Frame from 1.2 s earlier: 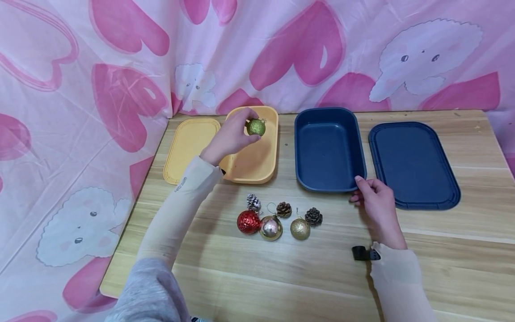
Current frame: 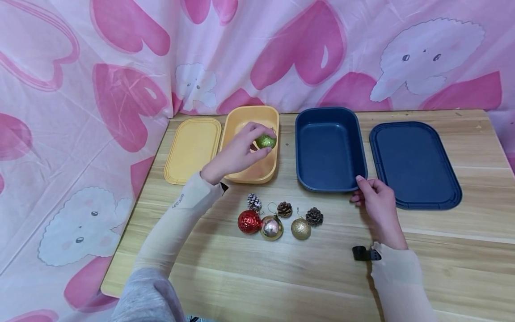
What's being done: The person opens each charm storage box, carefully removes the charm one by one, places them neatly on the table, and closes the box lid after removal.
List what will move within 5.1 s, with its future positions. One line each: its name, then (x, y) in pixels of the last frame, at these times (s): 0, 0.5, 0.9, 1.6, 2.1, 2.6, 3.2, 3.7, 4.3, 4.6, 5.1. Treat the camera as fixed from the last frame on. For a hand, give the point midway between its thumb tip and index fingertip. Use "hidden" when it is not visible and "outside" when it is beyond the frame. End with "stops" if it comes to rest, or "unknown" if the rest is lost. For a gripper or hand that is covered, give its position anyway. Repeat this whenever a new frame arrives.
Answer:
green glitter ball ornament: (266, 141) (274, 150) (284, 158) (302, 197) (311, 219) (318, 238) (327, 252) (326, 248) (323, 245) (321, 244) (318, 245)
left hand: (274, 144) (279, 153) (290, 159) (306, 199) (314, 222) (322, 241) (330, 254) (327, 251) (323, 247) stops

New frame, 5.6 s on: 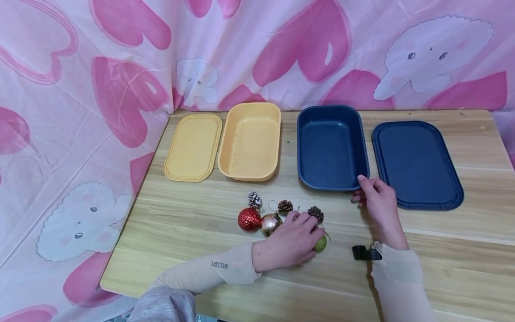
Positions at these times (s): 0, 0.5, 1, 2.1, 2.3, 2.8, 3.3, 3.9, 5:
left hand: (320, 246) (321, 244) (323, 243) (322, 240) (321, 238) (294, 207) (235, 170) (189, 166) (161, 176)

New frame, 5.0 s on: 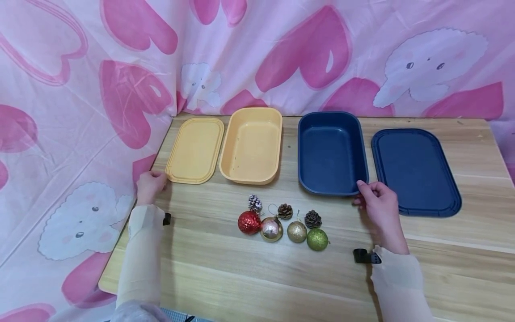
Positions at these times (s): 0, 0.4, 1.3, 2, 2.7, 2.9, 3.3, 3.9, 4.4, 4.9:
yellow box lid: (196, 150) (195, 150) (193, 152) (189, 149) (190, 149) (190, 148) (190, 147) (186, 142) (185, 138) (188, 133)
left hand: (162, 178) (164, 181) (164, 178) (166, 169) (174, 168) (174, 168) (175, 166) (174, 162) (176, 159) (176, 156)

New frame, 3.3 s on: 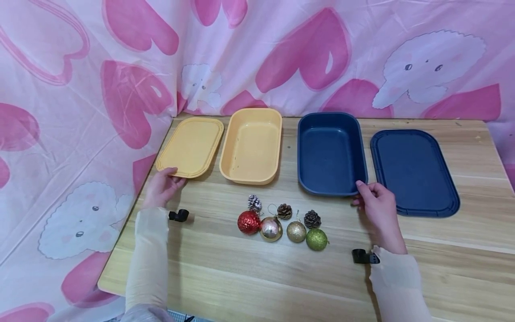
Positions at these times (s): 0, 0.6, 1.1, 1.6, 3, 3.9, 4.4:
yellow box lid: (191, 147) (187, 142) (185, 138) (188, 133) (202, 123) (227, 127) (234, 132)
left hand: (175, 166) (175, 162) (176, 159) (176, 156) (191, 160) (214, 161) (225, 161)

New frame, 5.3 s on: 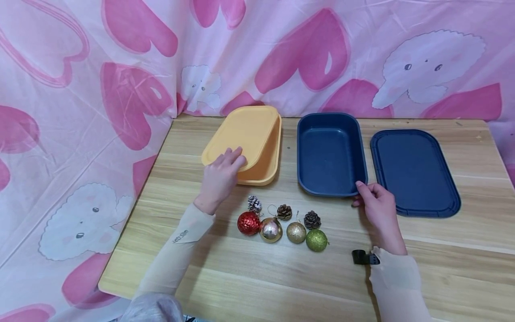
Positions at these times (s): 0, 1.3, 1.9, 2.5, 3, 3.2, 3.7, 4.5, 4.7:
yellow box lid: (241, 139) (248, 141) (251, 140) (252, 141) (252, 142) (252, 142) (249, 141) stops
left hand: (236, 161) (257, 163) (267, 171) (269, 178) (268, 179) (268, 178) (262, 176) stops
right hand: (361, 190) (361, 190) (361, 189) (361, 190) (361, 189) (361, 189) (361, 190) (373, 191) (398, 191)

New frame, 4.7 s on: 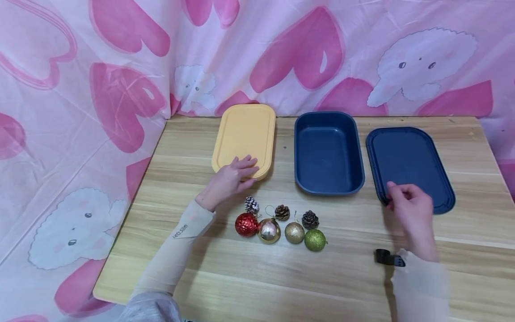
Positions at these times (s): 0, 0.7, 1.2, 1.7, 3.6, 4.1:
right hand: (395, 189) (463, 214) stops

